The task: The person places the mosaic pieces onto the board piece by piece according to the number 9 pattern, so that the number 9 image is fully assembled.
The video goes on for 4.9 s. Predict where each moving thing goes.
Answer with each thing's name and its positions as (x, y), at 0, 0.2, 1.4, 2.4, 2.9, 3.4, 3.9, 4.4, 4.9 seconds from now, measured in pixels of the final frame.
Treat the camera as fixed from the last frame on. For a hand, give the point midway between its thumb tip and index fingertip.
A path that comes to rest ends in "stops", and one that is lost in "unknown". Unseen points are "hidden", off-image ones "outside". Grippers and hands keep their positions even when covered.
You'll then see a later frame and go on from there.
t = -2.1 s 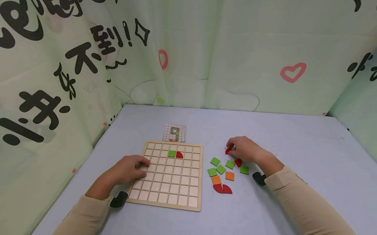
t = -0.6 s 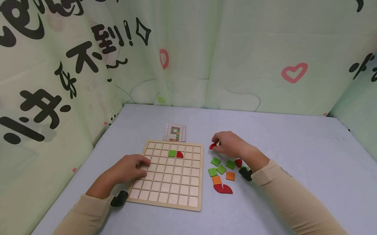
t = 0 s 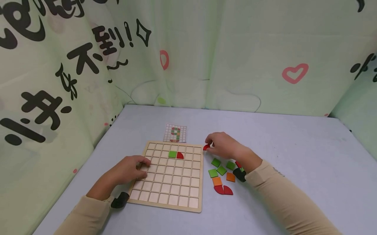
red quarter-circle tile: (207, 148) (203, 148) (177, 150) (169, 152) (166, 153) stops
right hand: (214, 146) (211, 147) (185, 148) (177, 149) (174, 149) (173, 150) stops

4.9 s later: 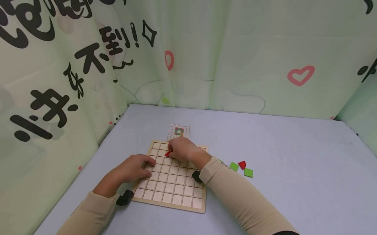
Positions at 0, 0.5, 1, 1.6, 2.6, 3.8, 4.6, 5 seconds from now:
right hand: (178, 153) (179, 149) (191, 148) (211, 148) (223, 156) (225, 160) stops

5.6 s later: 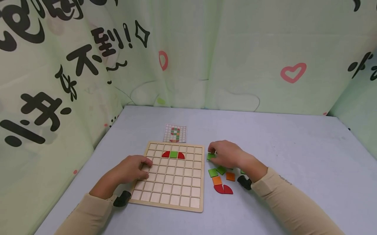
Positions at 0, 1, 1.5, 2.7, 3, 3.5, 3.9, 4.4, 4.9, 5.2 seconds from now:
green square tile: (211, 157) (193, 158) (183, 159) (165, 161) stops
right hand: (217, 155) (200, 156) (190, 159) (174, 160) stops

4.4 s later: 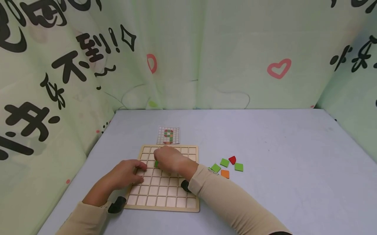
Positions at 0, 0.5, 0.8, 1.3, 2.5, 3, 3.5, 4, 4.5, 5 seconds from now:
right hand: (167, 161) (166, 162) (166, 162) (166, 163) (185, 154) (201, 156) (211, 160) (215, 168) stops

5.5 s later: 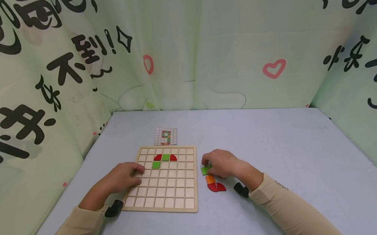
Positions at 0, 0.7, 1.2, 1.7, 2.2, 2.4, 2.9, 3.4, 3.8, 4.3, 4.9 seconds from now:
green square tile: (206, 170) (204, 170) (204, 169) (201, 170) (200, 168) (199, 167) (190, 164) (180, 164) (178, 164) (176, 164) (174, 165)
right hand: (213, 168) (212, 168) (212, 167) (209, 167) (209, 166) (208, 164) (198, 162) (189, 162) (187, 162) (185, 163) (184, 162)

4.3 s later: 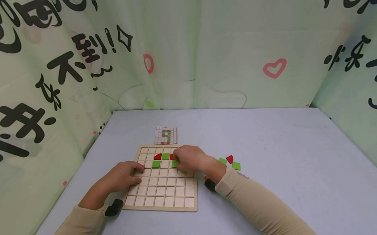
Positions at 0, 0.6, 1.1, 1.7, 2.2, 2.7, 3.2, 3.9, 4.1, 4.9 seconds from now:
right hand: (185, 162) (183, 162) (182, 162) (182, 163) (183, 163) (183, 163) (185, 159) (185, 159) (186, 159) (199, 156)

